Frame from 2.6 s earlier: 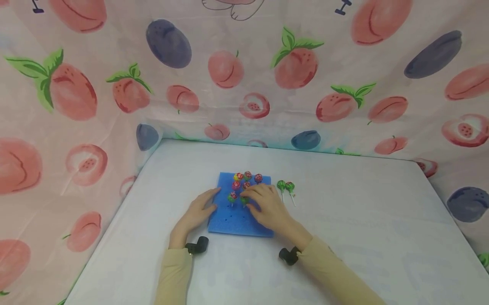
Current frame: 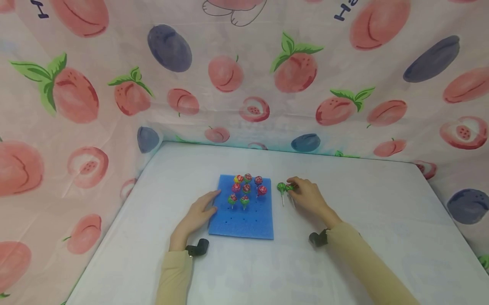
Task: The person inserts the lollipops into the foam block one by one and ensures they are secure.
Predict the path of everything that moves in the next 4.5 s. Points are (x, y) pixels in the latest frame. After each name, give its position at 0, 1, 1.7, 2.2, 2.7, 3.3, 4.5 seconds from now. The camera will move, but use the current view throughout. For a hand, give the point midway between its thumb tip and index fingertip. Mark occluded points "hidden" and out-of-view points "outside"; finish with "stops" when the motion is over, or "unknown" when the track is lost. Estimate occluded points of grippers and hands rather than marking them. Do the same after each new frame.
green-wrapped lollipop: (290, 188) (291, 189) (290, 192) (284, 195) (277, 197) (264, 196) (257, 202)
right hand: (289, 186) (291, 188) (290, 190) (284, 194) (278, 197) (265, 195) (257, 201)

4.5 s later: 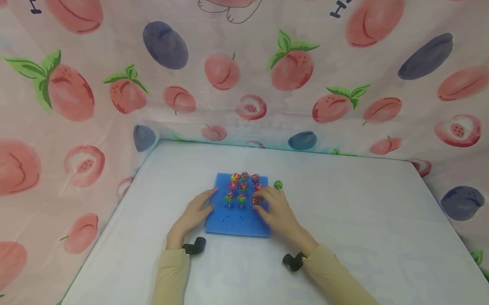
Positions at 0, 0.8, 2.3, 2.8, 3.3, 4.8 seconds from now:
green-wrapped lollipop: (278, 186) (278, 186) (279, 186) (278, 186) (280, 186) (275, 201)
right hand: (255, 202) (267, 200) (281, 183) (278, 183) (279, 185) (275, 198)

